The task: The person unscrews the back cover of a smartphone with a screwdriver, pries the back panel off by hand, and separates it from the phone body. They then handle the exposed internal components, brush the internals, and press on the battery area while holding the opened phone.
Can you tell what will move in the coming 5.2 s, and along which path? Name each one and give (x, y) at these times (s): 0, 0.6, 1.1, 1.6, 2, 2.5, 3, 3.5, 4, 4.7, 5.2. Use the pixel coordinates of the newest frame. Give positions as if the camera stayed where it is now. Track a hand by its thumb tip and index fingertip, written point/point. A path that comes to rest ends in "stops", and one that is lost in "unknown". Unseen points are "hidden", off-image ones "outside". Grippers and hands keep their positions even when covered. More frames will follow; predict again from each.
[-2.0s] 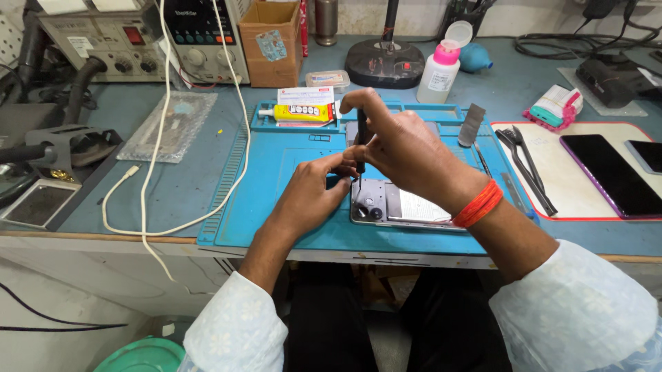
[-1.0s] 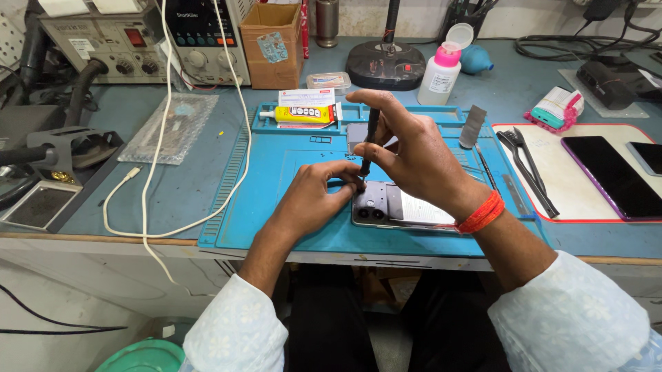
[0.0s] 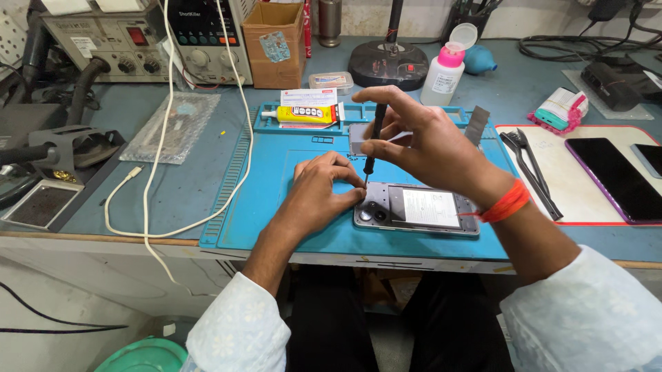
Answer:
black precision screwdriver: (374, 142) (379, 144) (380, 144) (385, 149) (384, 147) (385, 143) (378, 156) (377, 157) (365, 161) (373, 159) (375, 159)
left hand: (362, 198)/(360, 193) (364, 196)/(361, 192) (362, 197)/(360, 192) (362, 196)/(360, 192) (355, 189)/(362, 185) (362, 196)/(363, 191) (347, 175)/(351, 171) (349, 178)/(350, 174) (351, 178)/(350, 174) (349, 180)/(348, 176) (357, 186)/(356, 180)
right hand: (365, 151)/(359, 103) (372, 150)/(354, 112) (375, 154)/(376, 116) (375, 155)/(368, 128) (377, 151)/(372, 118) (384, 148)/(380, 117) (378, 164)/(370, 130) (374, 164)/(366, 128) (359, 167)/(332, 129) (365, 166)/(357, 140) (367, 157)/(373, 140)

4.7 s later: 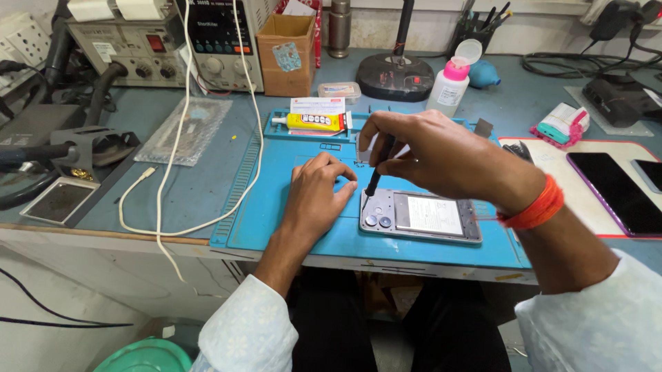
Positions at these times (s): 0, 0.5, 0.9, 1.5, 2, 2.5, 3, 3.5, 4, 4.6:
black precision screwdriver: (380, 166) (381, 166) (384, 165) (384, 165) (382, 167) (394, 157) (479, 154) (514, 164) (522, 166) (519, 168)
left hand: (354, 187)/(353, 183) (362, 193)/(361, 187) (360, 202)/(364, 197) (361, 212)/(364, 206) (360, 213)/(362, 205) (357, 213)/(360, 204) (355, 206)/(351, 206) (336, 208)/(341, 207) (336, 207)/(338, 201) (337, 166)/(330, 158)
right hand: (371, 173)/(364, 147) (374, 165)/(379, 148) (384, 173)/(374, 141) (379, 160)/(388, 145) (378, 176)/(376, 155) (398, 157)/(399, 142) (485, 158)/(493, 140) (523, 169)/(541, 166) (532, 167)/(551, 171) (529, 168)/(544, 172)

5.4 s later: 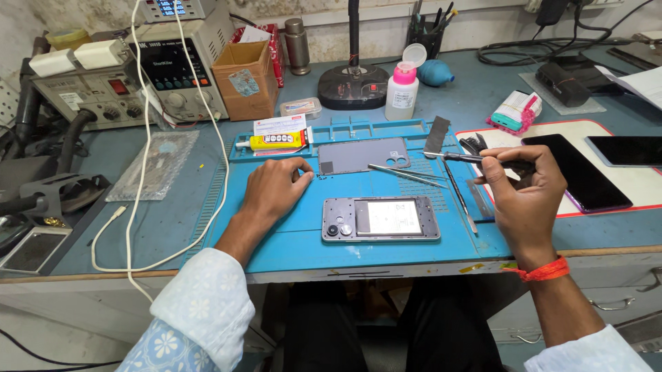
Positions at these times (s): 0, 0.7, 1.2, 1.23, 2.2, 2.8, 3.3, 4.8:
black precision screwdriver: (476, 159) (470, 183) (469, 185) (469, 185) (464, 191) stops
smartphone with back cover removed: (380, 219) (386, 219) (347, 157) (340, 154) (348, 173) (359, 172) (366, 175) (394, 183)
left hand: (311, 177)/(309, 173) (387, 250)/(382, 202) (321, 165)/(344, 143) (314, 162)/(346, 144) (360, 154)/(317, 113) (379, 155)/(338, 110) (395, 163)/(351, 118) (421, 194)/(390, 130)
right hand: (487, 157)/(501, 154) (460, 186)/(459, 174) (435, 181)/(431, 156) (422, 187)/(418, 159) (389, 218)/(380, 207) (395, 222)/(391, 214) (395, 201)/(393, 189) (426, 161)/(413, 150)

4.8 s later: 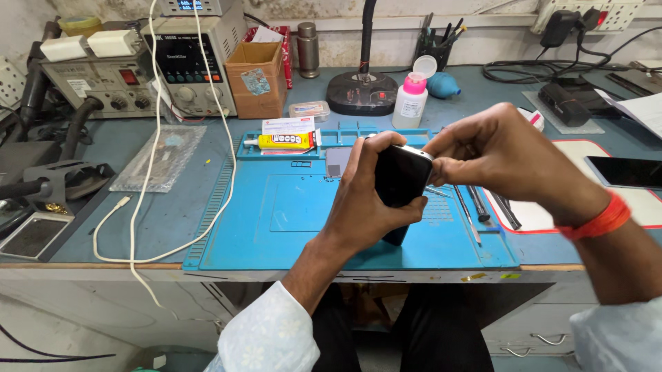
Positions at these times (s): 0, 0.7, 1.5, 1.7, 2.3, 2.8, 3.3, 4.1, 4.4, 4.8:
smartphone with back cover removed: (400, 189) (403, 189) (426, 184) (431, 185) (407, 194) (345, 182) (354, 184) (375, 178) (381, 177) (368, 175)
left hand: (424, 202)/(400, 138) (424, 202)/(401, 136) (441, 211)/(434, 136) (437, 214)/(442, 142) (408, 221)/(425, 158) (304, 130)/(349, 97) (326, 131)/(361, 101) (387, 146)/(355, 120) (392, 147)/(361, 120) (368, 136)/(341, 121)
right hand: (431, 170)/(419, 158) (440, 170)/(428, 158) (475, 166)/(455, 172) (477, 187)/(463, 182) (447, 208)/(425, 200) (402, 170)/(389, 166) (407, 184)/(393, 181) (404, 226)/(397, 207) (412, 235)/(400, 212) (409, 228)/(394, 205)

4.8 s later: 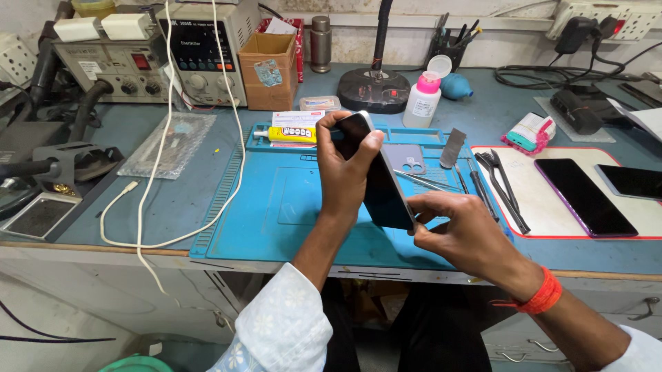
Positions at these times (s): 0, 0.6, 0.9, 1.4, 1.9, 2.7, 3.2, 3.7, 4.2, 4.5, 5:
smartphone with back cover removed: (376, 173) (362, 171) (358, 175) (355, 176) (353, 177) (393, 155) (402, 177) (412, 189) (408, 183) stops
left hand: (379, 134)/(352, 117) (344, 130)/(326, 123) (335, 132)/(317, 128) (327, 134)/(312, 135) (320, 136)/(308, 141) (343, 147)/(352, 146) (442, 205)/(415, 120) (440, 221)/(424, 143) (441, 217)/(411, 140) (435, 213)/(404, 138) (437, 206)/(408, 132)
right hand: (414, 228)/(400, 204) (404, 217)/(392, 193) (399, 214)/(388, 191) (395, 212)/(388, 192) (393, 208)/(384, 187) (436, 155)/(440, 147) (431, 179)/(428, 173) (432, 182)/(429, 181) (428, 197)/(425, 172) (442, 193)/(410, 161) (448, 194)/(411, 150)

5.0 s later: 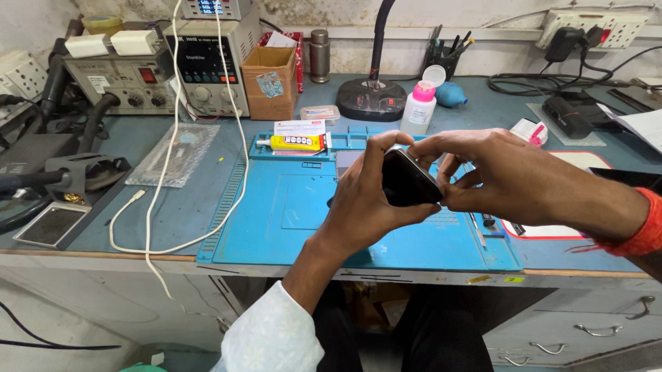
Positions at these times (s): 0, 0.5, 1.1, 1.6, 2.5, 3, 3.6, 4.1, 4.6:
smartphone with back cover removed: (407, 183) (381, 151) (386, 186) (382, 182) (368, 189) (368, 189) (356, 184) (355, 182) (351, 181)
left hand: (435, 210)/(405, 139) (418, 150)/(371, 97) (424, 188)/(380, 143) (417, 182)/(377, 140) (387, 153)/(370, 151) (384, 154)/(368, 151) (360, 133)/(346, 136) (358, 127)/(344, 131) (343, 121)/(330, 128)
right hand: (446, 198)/(409, 156) (418, 171)/(401, 158) (430, 170)/(409, 158) (416, 166)/(399, 152) (388, 188)/(379, 160) (383, 193)/(375, 162) (377, 215)/(374, 201) (379, 228)/(371, 204) (378, 231)/(363, 199)

